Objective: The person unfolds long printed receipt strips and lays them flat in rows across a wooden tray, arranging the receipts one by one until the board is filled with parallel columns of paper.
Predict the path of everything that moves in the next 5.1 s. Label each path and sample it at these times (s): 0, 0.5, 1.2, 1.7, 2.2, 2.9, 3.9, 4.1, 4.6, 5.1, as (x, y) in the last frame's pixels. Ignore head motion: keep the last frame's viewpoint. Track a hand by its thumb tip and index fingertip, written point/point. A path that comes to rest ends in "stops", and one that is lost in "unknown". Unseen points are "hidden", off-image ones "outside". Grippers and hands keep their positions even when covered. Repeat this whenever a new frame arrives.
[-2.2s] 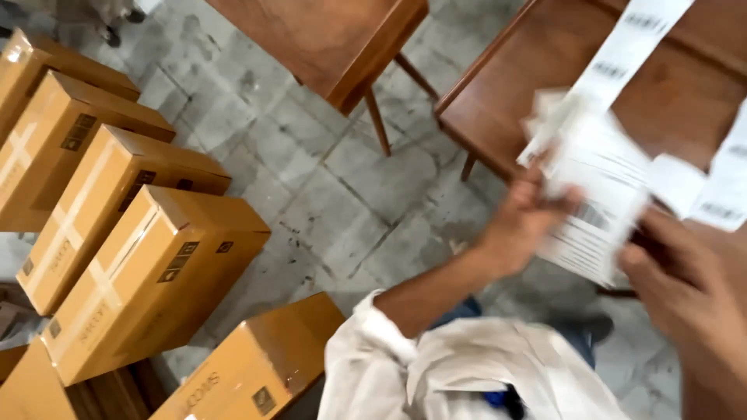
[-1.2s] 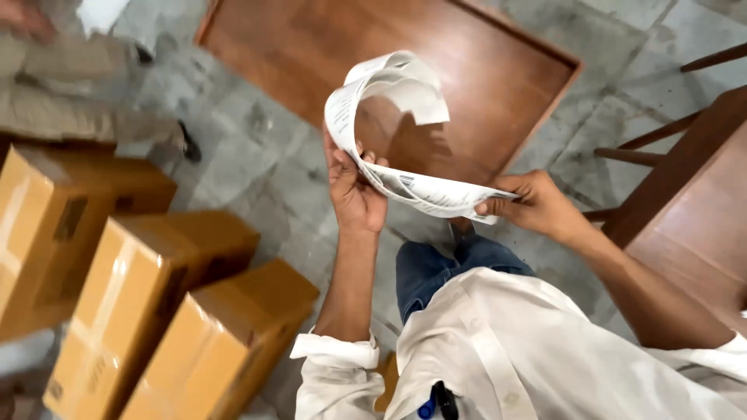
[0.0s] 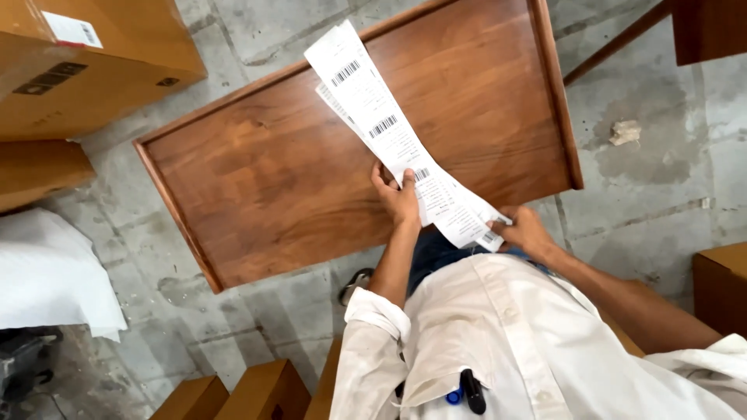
white barcode label strip: (391, 138) (378, 121) (318, 131) (321, 136) (330, 138) (340, 108) (381, 92) (381, 92) (378, 70) (381, 81)
white barcode label strip: hidden (435, 149) (472, 80) (507, 15) (494, 132) (504, 130) (530, 63) (537, 60) (583, 57) (583, 57)
left hand: (410, 171)/(382, 160) (405, 181)/(380, 176) (344, 190)/(334, 185) (346, 191)/(336, 184) (351, 190)/(340, 184) (378, 163)/(340, 152) outside outside (439, 154)/(363, 141) (429, 159)/(370, 142)
right hand: (490, 222)/(490, 224) (536, 169)/(541, 167) unknown

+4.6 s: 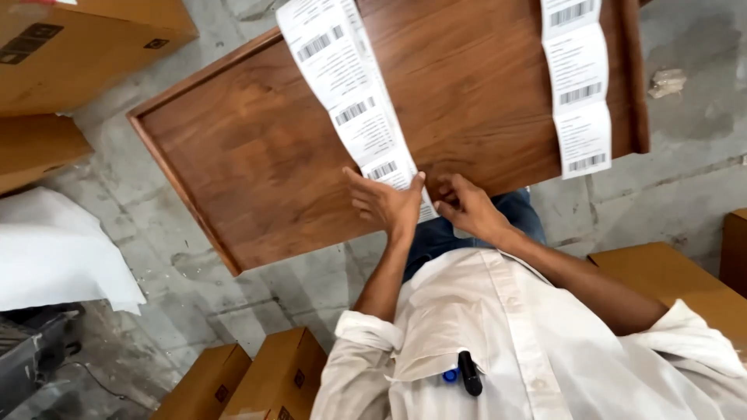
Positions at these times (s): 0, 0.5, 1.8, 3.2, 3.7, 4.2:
white barcode label strip: (353, 103) (355, 115) (291, 137) (305, 115) (321, 111) (323, 103)
white barcode label strip: hidden hidden (377, 121) (424, 143) (543, 163) (619, 176)
left hand: (424, 178)/(344, 171) (413, 186)/(352, 172) (326, 212)/(284, 208) (348, 213)/(356, 172) (352, 219)/(365, 178) (353, 215)/(366, 175)
right hand: (439, 206)/(444, 182) (437, 196)/(441, 172) (395, 201)/(414, 154) (461, 180)/(466, 182) (565, 165)/(562, 155) (602, 177)/(559, 169)

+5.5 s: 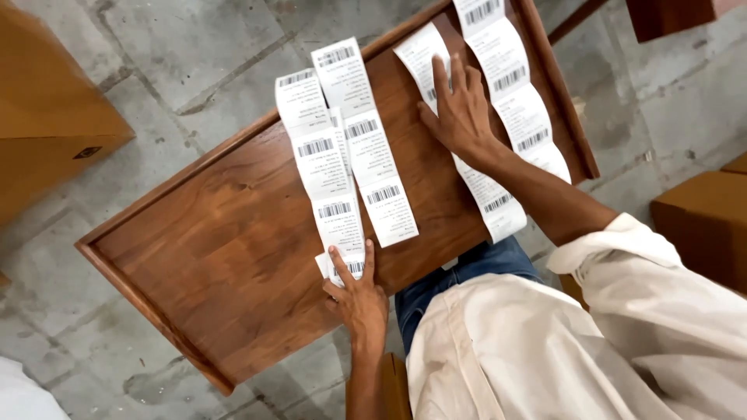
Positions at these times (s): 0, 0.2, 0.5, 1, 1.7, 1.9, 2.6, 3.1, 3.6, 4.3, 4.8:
white barcode label strip: (322, 175) (328, 181) (330, 179) (329, 178) (308, 192) (295, 200) (312, 192) (321, 197) (338, 198) (343, 211) (328, 208)
white barcode label strip: (461, 140) (465, 149) (465, 131) (460, 123) (517, 152) stops
white barcode label strip: (365, 142) (365, 142) (365, 142) (365, 142) (381, 137) (399, 172) (423, 172) (408, 171) (435, 173) stops
white barcode label strip: hidden hidden hidden hidden (335, 172) (323, 181) hidden hidden (367, 188) (373, 198) (373, 201)
left hand: (369, 291)/(371, 246) (370, 291)/(370, 246) (371, 291)/(371, 246) (371, 290)/(371, 245) (377, 287)/(365, 247) (372, 286)/(356, 252) (364, 288)/(358, 247) (363, 287)/(349, 250) (387, 287)/(328, 253) (387, 300)/(333, 262) (363, 299)/(313, 269)
right hand: (424, 109)/(439, 59) (424, 108)/(453, 43) (421, 74)/(450, 5) (422, 83)/(442, 39) (409, 206)/(421, 175) (445, 221)/(444, 202) (408, 176)/(394, 180) (380, 192)/(350, 191) (382, 257)/(374, 239) (386, 253)/(376, 257) (387, 239)/(381, 243)

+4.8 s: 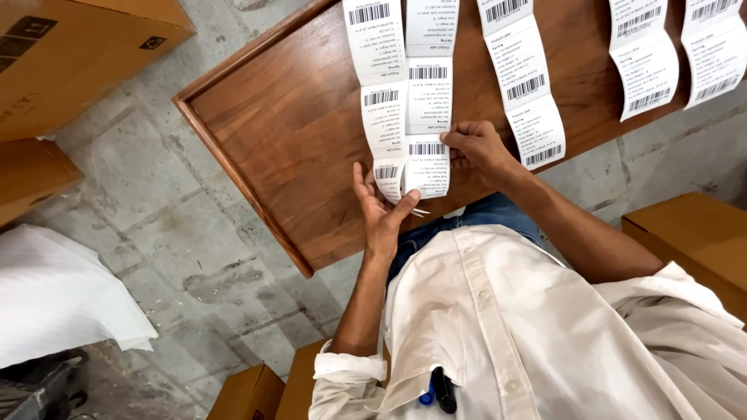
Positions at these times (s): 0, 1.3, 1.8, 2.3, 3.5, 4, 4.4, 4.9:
white barcode label strip: (381, 87) (381, 94) (382, 97) (390, 94) (390, 111) (381, 114) (371, 126) (385, 129)
white barcode label strip: (430, 93) (424, 60) (415, 33) (417, 64) (409, 71) (460, 112) (686, 61) (741, 67)
left hand: (414, 193)/(358, 164) (424, 197)/(354, 163) (430, 203)/(363, 165) (432, 222)/(380, 179) (414, 227)/(395, 189) (403, 233)/(382, 195) (391, 240)/(377, 202) (433, 217)/(396, 182)
right hand: (444, 133)/(436, 139) (420, 141)/(419, 146) (415, 141)/(412, 145) (419, 132)/(415, 133) (408, 133)/(404, 134) (468, 129)/(469, 127) outside outside

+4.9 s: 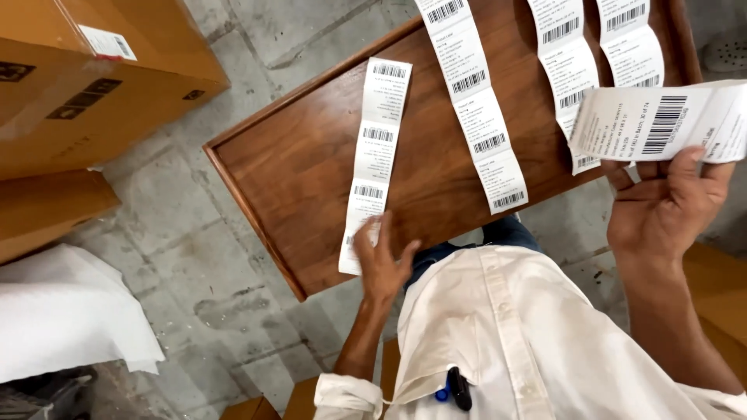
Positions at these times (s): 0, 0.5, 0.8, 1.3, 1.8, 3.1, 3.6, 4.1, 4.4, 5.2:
white barcode label strip: (375, 163) (380, 178) (380, 178) (380, 178) (380, 178) (385, 163) (375, 154) (387, 141) (395, 146) (405, 162)
white barcode label strip: (665, 123) (642, 129) (662, 87) (625, 42) (673, 50) stops
left hand: (417, 244)/(384, 209) (608, 108)/(563, 72) (620, 34)/outside outside outside (390, 126)/(339, 102) (416, 136)/(360, 97) (419, 126)/(352, 92) (424, 131)/(356, 93) (409, 128)/(351, 99)
right hand: (696, 145)/(686, 135) outside/(746, 176) (699, 184)/(690, 181) (623, 157)/(606, 158) (641, 158)/(638, 166) (421, 110)/(418, 106) (417, 119)/(413, 113) (428, 110)/(417, 107) (427, 113)/(419, 110) (438, 111)/(429, 109)

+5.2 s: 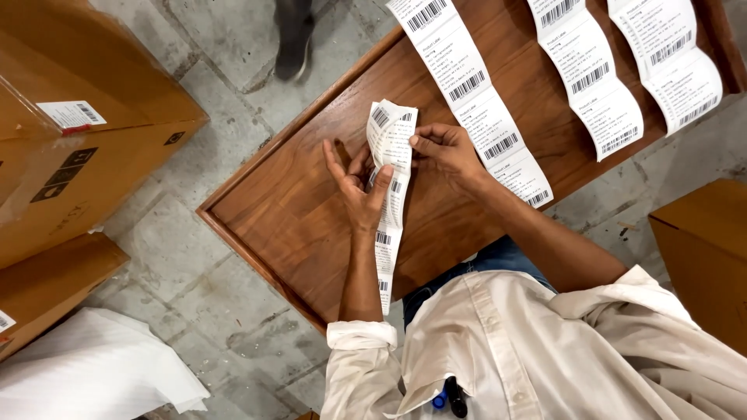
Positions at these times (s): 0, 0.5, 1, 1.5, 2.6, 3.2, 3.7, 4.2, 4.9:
white barcode label strip: (391, 198) (396, 203) (400, 202) (408, 189) outside outside outside outside hidden
left hand: (388, 167)/(325, 143) (386, 168)/(324, 144) (391, 167)/(330, 142) (424, 198)/(364, 169) outside outside outside outside unknown
right hand: (415, 138)/(407, 135) (419, 137)/(413, 136) (423, 138)/(416, 136) (426, 150)/(419, 136) (726, 127)/(720, 130) (732, 86)/outside outside outside unknown

